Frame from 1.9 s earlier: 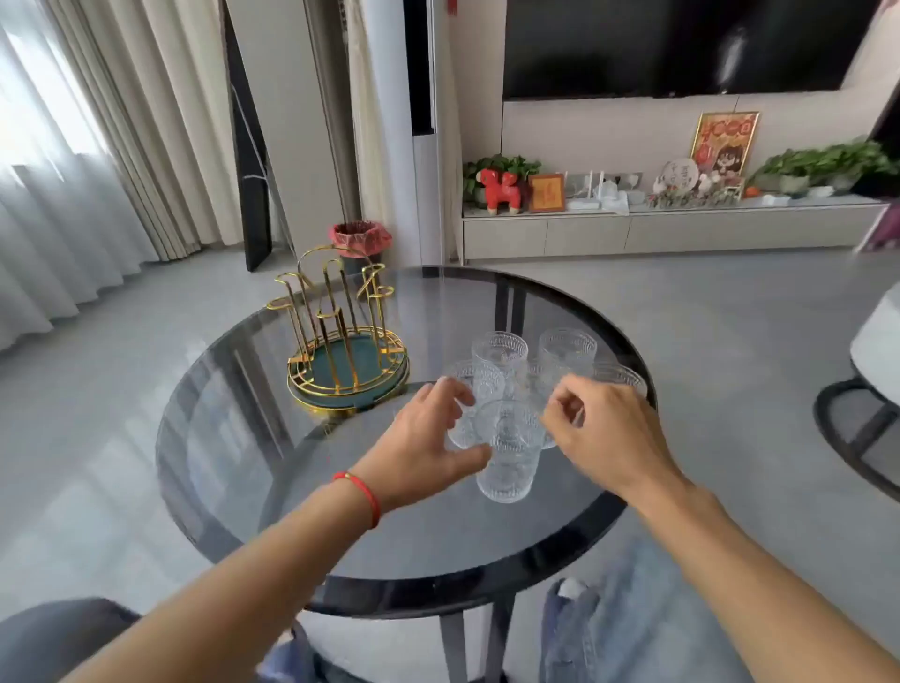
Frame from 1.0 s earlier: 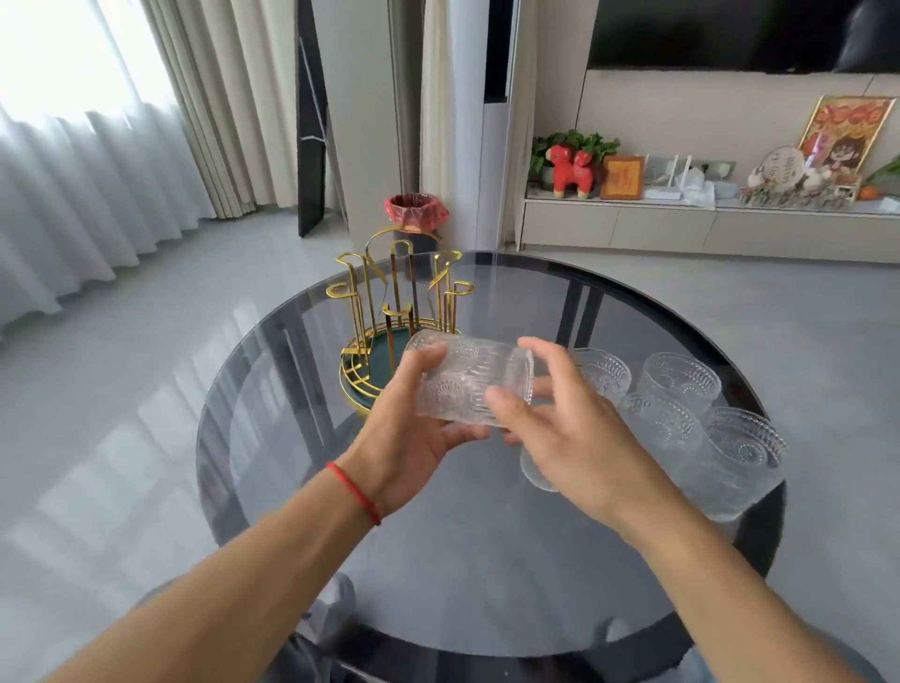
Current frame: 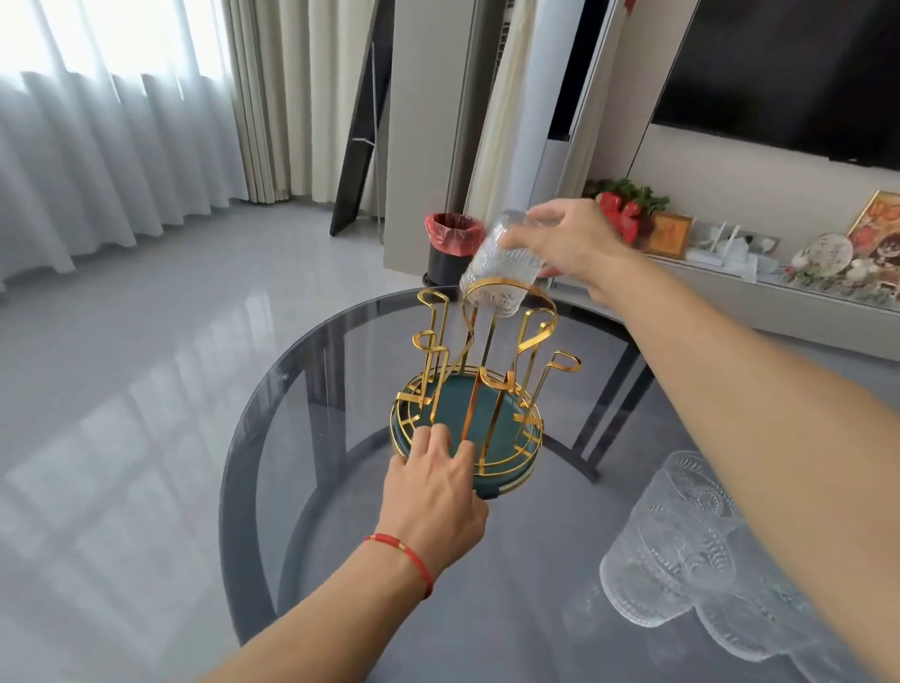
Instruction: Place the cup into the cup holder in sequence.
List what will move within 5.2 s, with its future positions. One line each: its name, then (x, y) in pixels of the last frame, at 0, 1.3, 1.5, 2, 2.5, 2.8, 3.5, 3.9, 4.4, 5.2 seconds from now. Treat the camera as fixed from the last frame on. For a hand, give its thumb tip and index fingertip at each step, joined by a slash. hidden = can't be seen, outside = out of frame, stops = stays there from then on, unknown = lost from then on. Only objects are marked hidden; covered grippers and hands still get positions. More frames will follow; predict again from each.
ribbed clear glass cup: (501, 268) (486, 326) stops
ribbed clear glass cup: (661, 566) (661, 566) (662, 569) (640, 557) (583, 491) (684, 388) (430, 271) (432, 321) (426, 332) (427, 332)
left hand: (478, 484)/(470, 449) (564, 535)/(560, 496) (644, 613)/(635, 514) (665, 621)/(637, 490) (580, 460)/(561, 447) (492, 496)/(479, 444) (474, 502)/(469, 455) (477, 500)/(468, 451) (471, 502)/(468, 453) (583, 550)/(586, 498)
right hand: (498, 239)/(525, 214) (678, 462)/(661, 447) (664, 576)/(652, 496) (626, 596)/(627, 507) (631, 503)/(622, 450) (723, 383)/(747, 330) (411, 237)/(441, 202) (415, 312)/(425, 267) (429, 326)/(423, 271) (664, 512)/(678, 457)

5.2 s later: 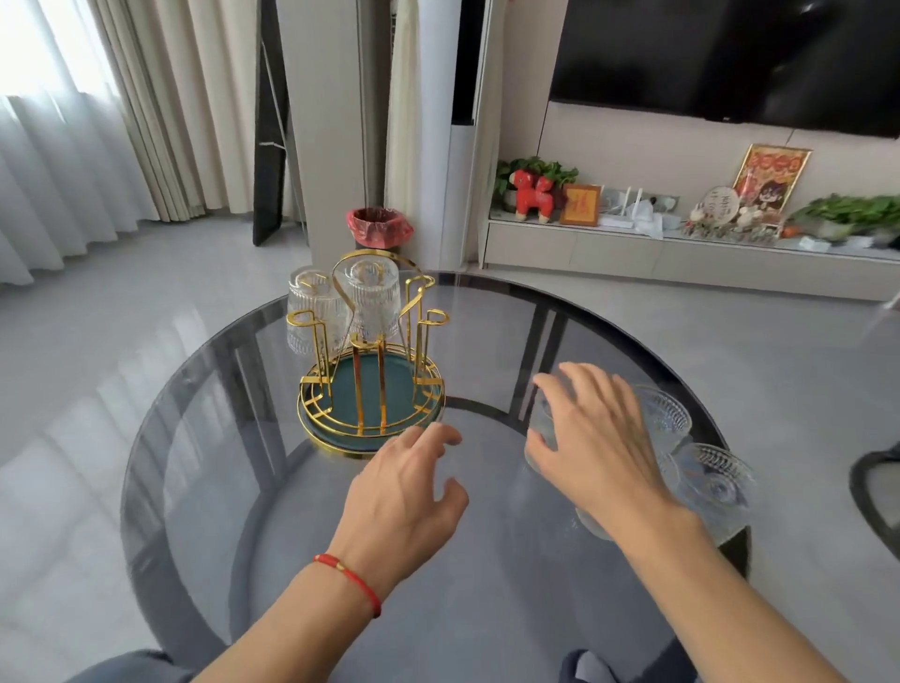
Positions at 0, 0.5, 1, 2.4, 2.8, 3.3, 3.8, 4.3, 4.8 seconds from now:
ribbed clear glass cup: (551, 423) (515, 431) (446, 452) (425, 275) (419, 303) (412, 311) stops
ribbed clear glass cup: (619, 500) (619, 500) (619, 500) (619, 500) (619, 500) (619, 500) (619, 500) (611, 484) (569, 481)
left hand: (459, 473)/(461, 430) (471, 495)/(464, 434) (486, 479)/(431, 392) (412, 467)/(403, 438) (416, 472)/(405, 439) (413, 457)/(405, 437) (494, 480)/(494, 430) (503, 504)/(505, 446) (555, 538)/(535, 435)
right hand: (535, 431)/(543, 384) (494, 461)/(506, 388) (452, 457)/(467, 383) (423, 270)/(443, 228) (423, 316)/(412, 266) (414, 320)/(413, 268) (553, 378)/(537, 375) (614, 456)/(645, 433) (550, 507)/(579, 422)

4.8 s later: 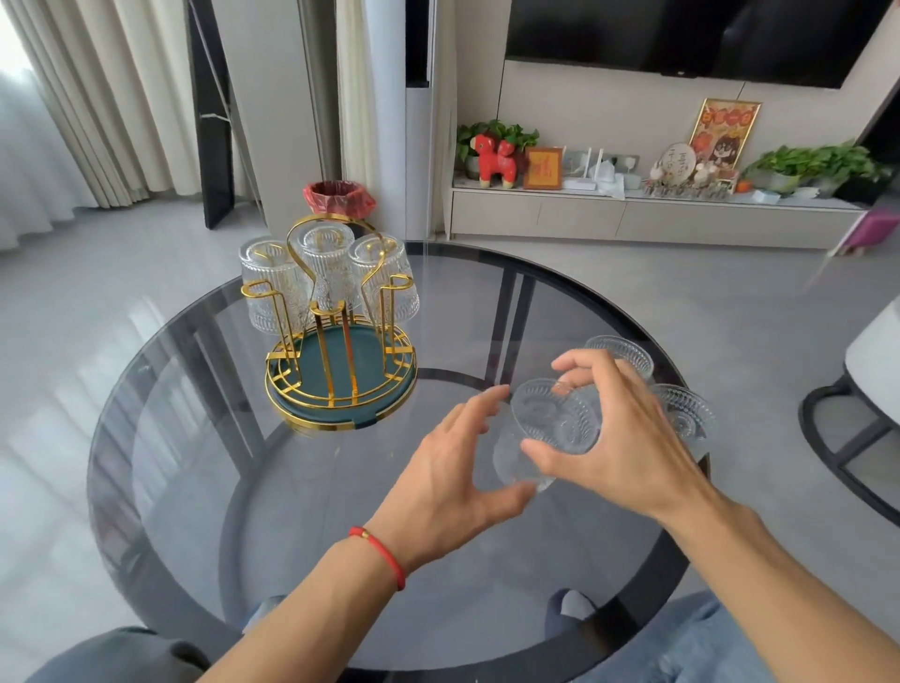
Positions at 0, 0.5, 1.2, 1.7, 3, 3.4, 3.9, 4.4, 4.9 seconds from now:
ribbed clear glass cup: (544, 430) (427, 379) (292, 243) (267, 300) (275, 324) stops
ribbed clear glass cup: (679, 423) (679, 423) (679, 423) (679, 423) (679, 423) (667, 435) (558, 450) (407, 393) (411, 263)
left hand: (533, 483)/(509, 389) (439, 389)/(381, 354) (390, 452)/(373, 411) (380, 452)/(365, 416) (441, 434)/(447, 392) (464, 458)/(476, 425) (538, 499)/(515, 401) (442, 398)/(389, 362) (407, 455)/(386, 406)
right hand: (526, 453)/(550, 372) (475, 369)/(447, 376) (294, 215)/(327, 168) (237, 291)/(277, 227) (546, 425)/(539, 403) (630, 437)/(682, 377) (513, 473)/(563, 359) (457, 370)/(440, 371) (438, 245)/(502, 203)

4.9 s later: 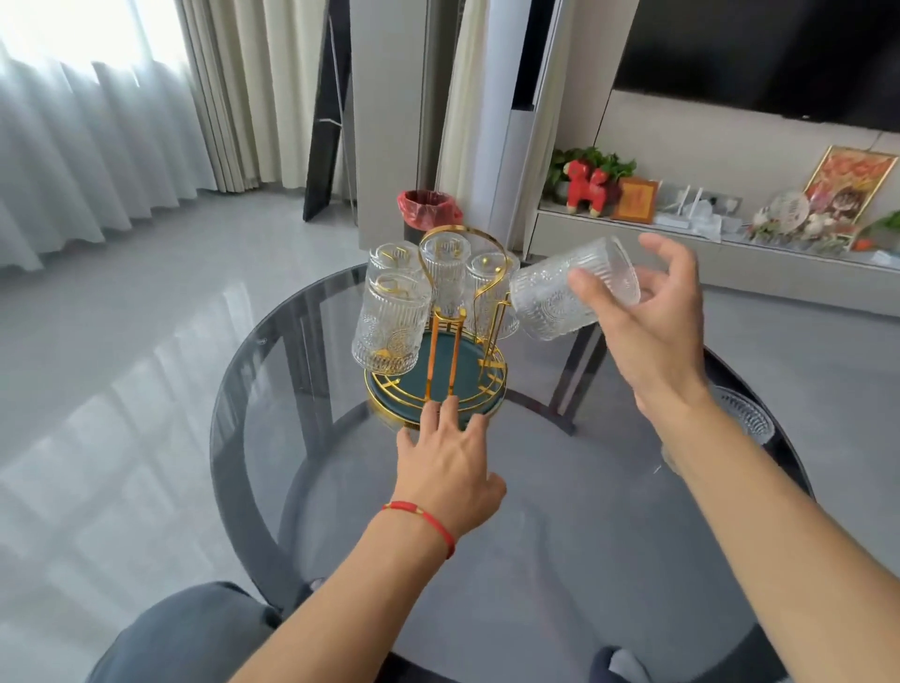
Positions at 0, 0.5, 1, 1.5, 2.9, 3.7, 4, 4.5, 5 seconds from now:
ribbed clear glass cup: (574, 289) (492, 325) (500, 331) (532, 325) (532, 325) (532, 325) (532, 325) (532, 325) (531, 333)
ribbed clear glass cup: (734, 423) (734, 423) (734, 423) (706, 431) (527, 357) (448, 337) (443, 351) stops
left hand: (495, 471)/(478, 418) (486, 470)/(474, 433) (492, 460)/(483, 429) (543, 472)/(553, 409) (511, 357)/(509, 364) (480, 474)/(463, 437) (476, 479)/(460, 451) (485, 472)/(479, 439) (504, 474)/(480, 447)
right hand: (574, 271)/(639, 237) (478, 321)/(528, 268) (497, 338)/(539, 291) (669, 432)/(707, 387) (565, 362)/(565, 333) (432, 309)/(449, 269) (425, 322)/(438, 295) (559, 330)/(546, 300) (517, 348)/(502, 297)

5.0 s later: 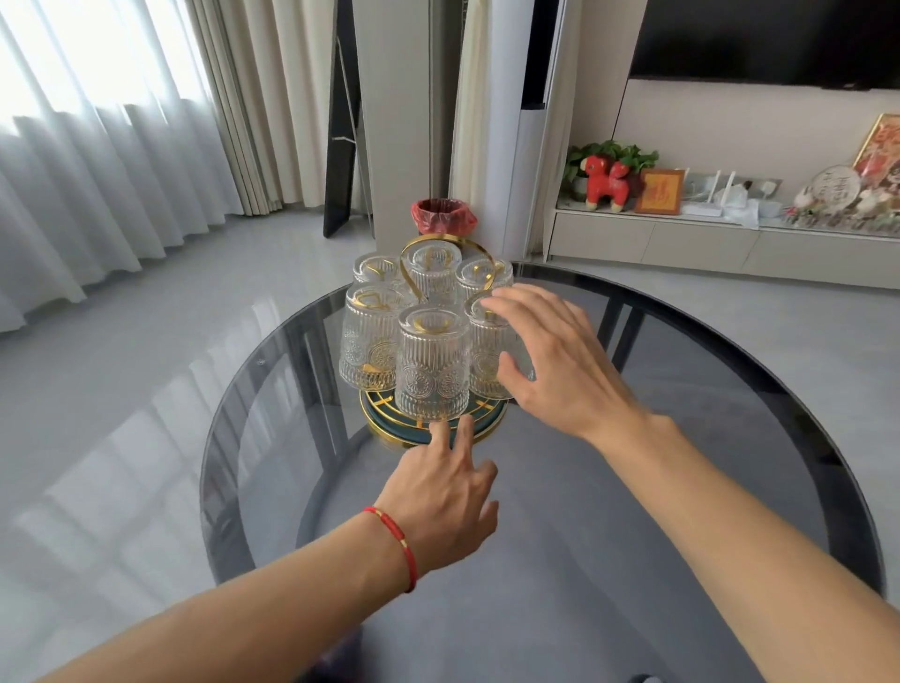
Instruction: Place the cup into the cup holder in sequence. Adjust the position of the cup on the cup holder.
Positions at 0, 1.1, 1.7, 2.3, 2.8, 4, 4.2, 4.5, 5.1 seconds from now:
ribbed clear glass cup: (484, 279) (484, 279) (484, 279) (481, 280) (492, 275) (488, 275) (481, 272) (461, 275) (461, 275)
right hand: (506, 358)/(488, 303) (524, 357)/(505, 304) (534, 352)/(517, 308) (507, 229)/(496, 220) (508, 234)/(483, 261) (505, 228)/(491, 264) (483, 202)/(478, 251) (420, 179)/(416, 253) (403, 187)/(419, 259)

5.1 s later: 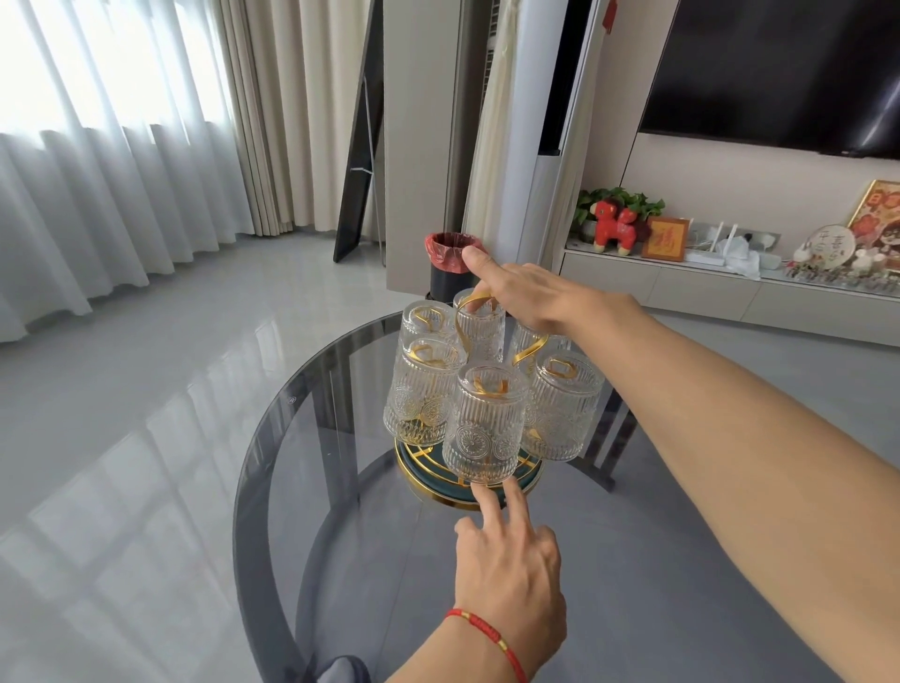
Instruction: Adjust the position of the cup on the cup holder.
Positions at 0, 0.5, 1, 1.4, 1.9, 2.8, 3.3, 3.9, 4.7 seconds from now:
ribbed clear glass cup: (426, 321) (426, 321) (426, 321) (426, 321) (421, 333) (411, 332) stops
right hand: (466, 245)/(467, 310) (476, 235)/(471, 306) (473, 240)/(460, 297) (466, 242)/(462, 273) (449, 303)/(425, 317) (443, 290)/(419, 317) (443, 287)/(427, 297) (424, 388)/(467, 337) (387, 375)/(436, 322)

